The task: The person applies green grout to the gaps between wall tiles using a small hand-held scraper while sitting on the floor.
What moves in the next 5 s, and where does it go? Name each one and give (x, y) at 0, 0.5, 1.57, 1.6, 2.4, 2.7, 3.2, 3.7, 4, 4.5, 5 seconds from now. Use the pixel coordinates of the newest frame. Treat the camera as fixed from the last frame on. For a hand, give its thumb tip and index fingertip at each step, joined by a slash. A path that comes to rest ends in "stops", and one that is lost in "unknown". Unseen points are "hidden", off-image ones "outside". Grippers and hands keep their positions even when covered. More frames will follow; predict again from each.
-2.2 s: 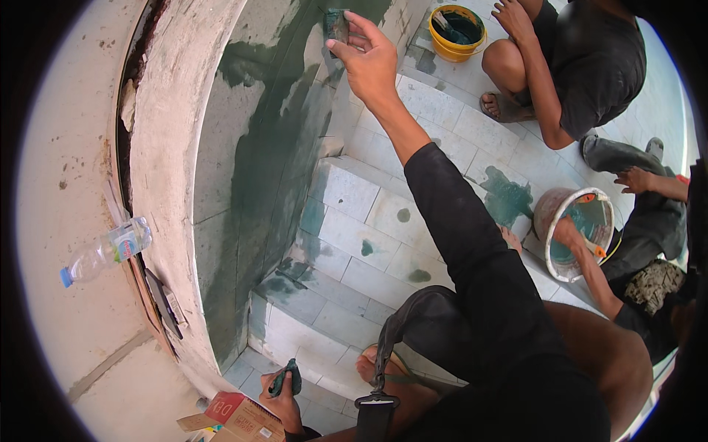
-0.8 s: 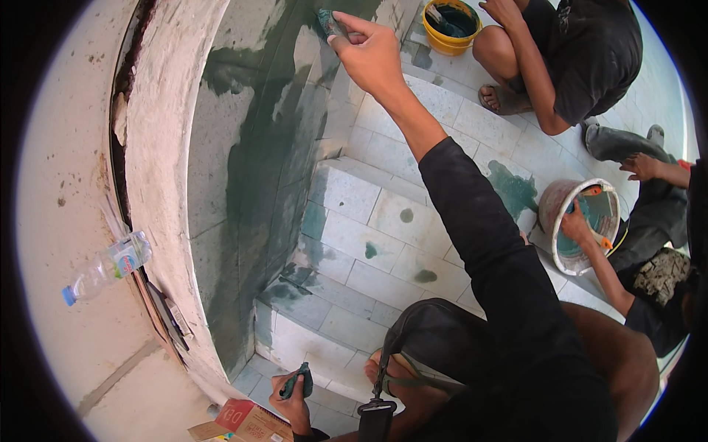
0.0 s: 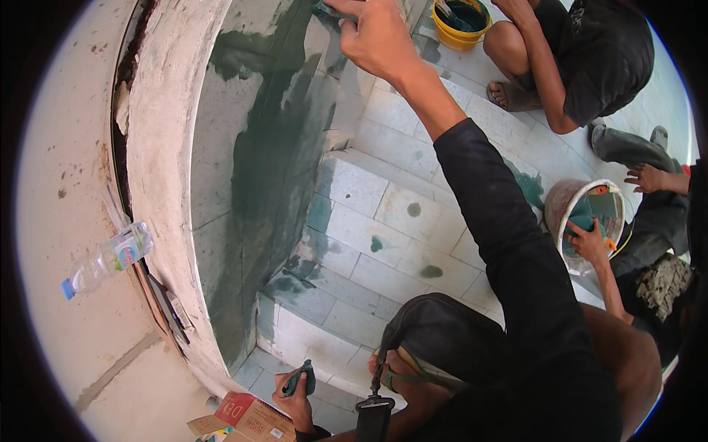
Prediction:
small black rubber scraper: (330, 10) (333, 19) (354, 13) (355, 14) (342, 37) (343, 39) (348, 34) (335, 64) (341, 54) (344, 59) (311, 299)
right hand: (349, 23)/(330, 2) (327, 37)/(336, 18) (360, 23)/(348, 3) (358, 27)/(347, 6) (346, 45)/(348, 20) (349, 45)/(348, 20) (348, 32)/(353, 15) (339, 68)/(340, 51) (343, 63)/(344, 36) (345, 56)/(352, 33) (306, 290)/(300, 289)

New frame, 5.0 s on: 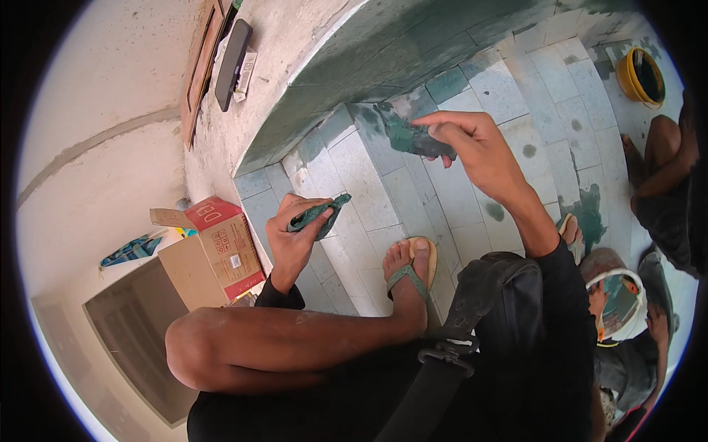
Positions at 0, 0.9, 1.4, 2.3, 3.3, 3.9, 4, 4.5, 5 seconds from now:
small black rubber scraper: (424, 140) (377, 203) (374, 206) (517, 61) (561, 8) (554, 10) (536, 5) (553, 17) (526, 9)
green grout-filled plastic pouch: (319, 215) (324, 229) (321, 232) (305, 227) (304, 235) stops
left hand: (327, 216)/(324, 204) (326, 230)/(330, 213) (315, 240)/(325, 213) (309, 227)/(309, 218) (309, 234)/(309, 225) stops
right hand: (433, 126)/(415, 124) (373, 209)/(378, 207) (366, 214)/(367, 209) (538, 60)/(510, 49) (551, 15)/(567, 5) (548, 3)/(553, 1) (529, 6)/(534, 3) (555, 17)/(562, 9) (524, 13)/(533, 4)

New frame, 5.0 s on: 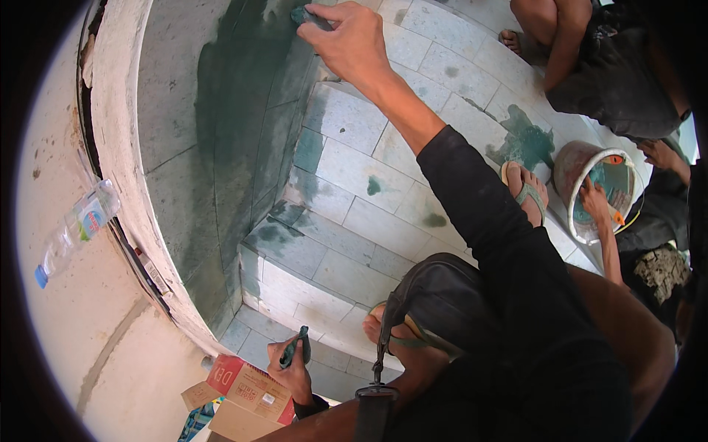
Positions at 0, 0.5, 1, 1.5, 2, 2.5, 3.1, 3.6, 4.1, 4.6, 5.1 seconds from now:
small black rubber scraper: (312, 18) (315, 21) (307, 45) (300, 70) (324, 39) (333, 5) (357, 4) outside outside outside outside
right hand: (310, 26)/(317, 5) (309, 34)/(323, 10) (326, 20)/(331, 5) (300, 75)/(303, 59) (319, 48)/(332, 26) (326, 11)/outside (350, 7)/outside (350, 7)/outside outside outside (348, 2)/outside

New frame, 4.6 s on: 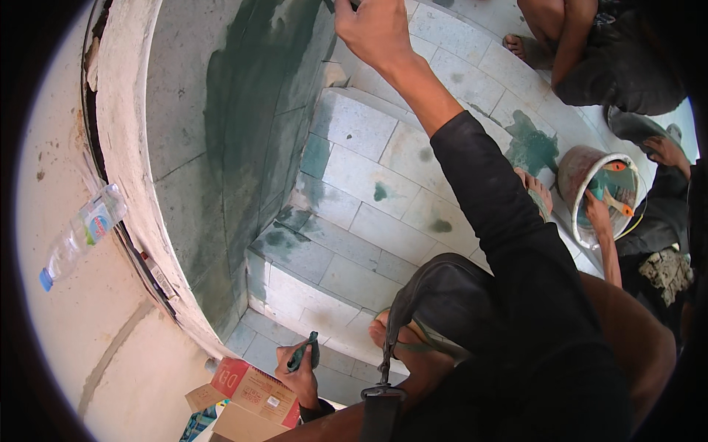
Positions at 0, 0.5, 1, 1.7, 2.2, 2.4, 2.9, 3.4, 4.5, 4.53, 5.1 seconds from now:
small black rubber scraper: (335, 4) (332, 2) (358, 13) (359, 8) (338, 10) (350, 13) (353, 31) (339, 28) (339, 57) (342, 53) (359, 41)
right hand: outside (345, 12)/outside (352, 24)/(353, 4) (359, 12)/outside (356, 19)/outside (361, 24)/(349, 5) (353, 26)/(357, 19) (336, 13)/(338, 25) (338, 47)/(334, 50) (340, 43)/(336, 45) (352, 26)/(350, 36)

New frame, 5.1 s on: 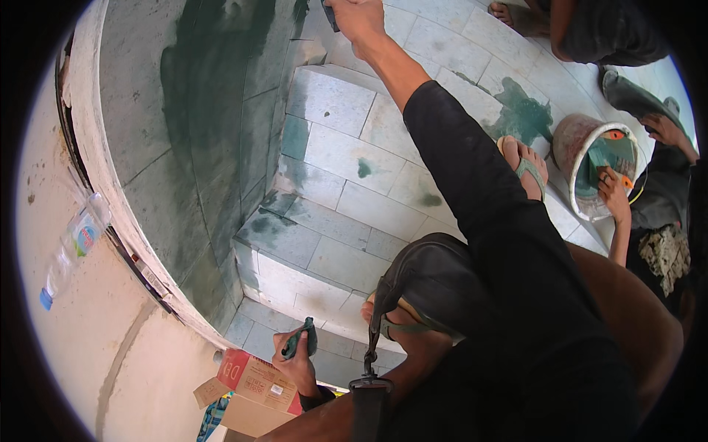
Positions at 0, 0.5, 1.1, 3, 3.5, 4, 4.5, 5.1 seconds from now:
small black rubber scraper: (330, 14) (302, 42) (322, 21) (299, 44) (316, 41) (308, 20) (312, 21) (302, 31)
right hand: outside/(320, 10) (300, 24)/(299, 36) (317, 10)/(315, 22) (294, 44)/(301, 35) (321, 30)/(315, 32) (313, 30)/(314, 11) (311, 34)/(313, 10) (297, 33)/(308, 19)

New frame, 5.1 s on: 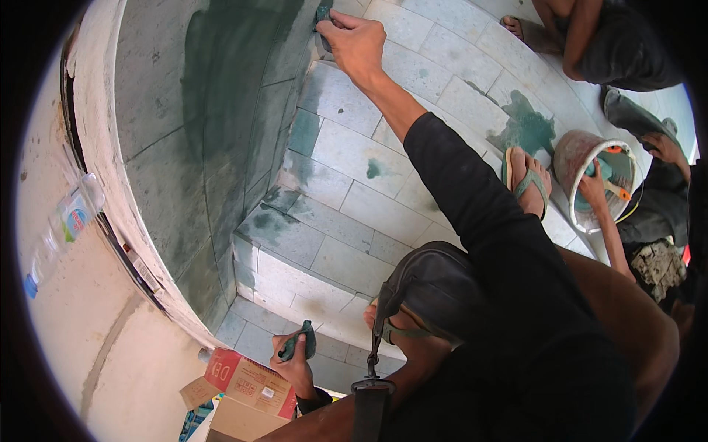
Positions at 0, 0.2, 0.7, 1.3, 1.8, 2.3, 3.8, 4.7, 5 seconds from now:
small black rubber scraper: (324, 24) (312, 66) (293, 315) (345, 380) (358, 384) (367, 380) (343, 358) (350, 66) (321, 44)
green grout-filled plastic pouch: (298, 343) (298, 344) (290, 359) (324, 391) (346, 396) (346, 386) (308, 387) (282, 351) (281, 349)
left hand: (301, 337)/(300, 337) (300, 338)/(299, 338) (297, 352)/(287, 349) (324, 388)/(319, 394) (346, 390)/(348, 399) (347, 378)/(353, 384) (307, 378)/(302, 385) (278, 341)/(280, 347) (276, 341)/(276, 347)
right hand: (320, 26)/(330, 13) (304, 64)/(308, 60) (285, 331)/(300, 303) (350, 388)/(356, 375) (357, 391)/(372, 376) (360, 385)/(378, 375) (343, 369)/(335, 347) (357, 67)/(349, 53) (316, 48)/(328, 36)

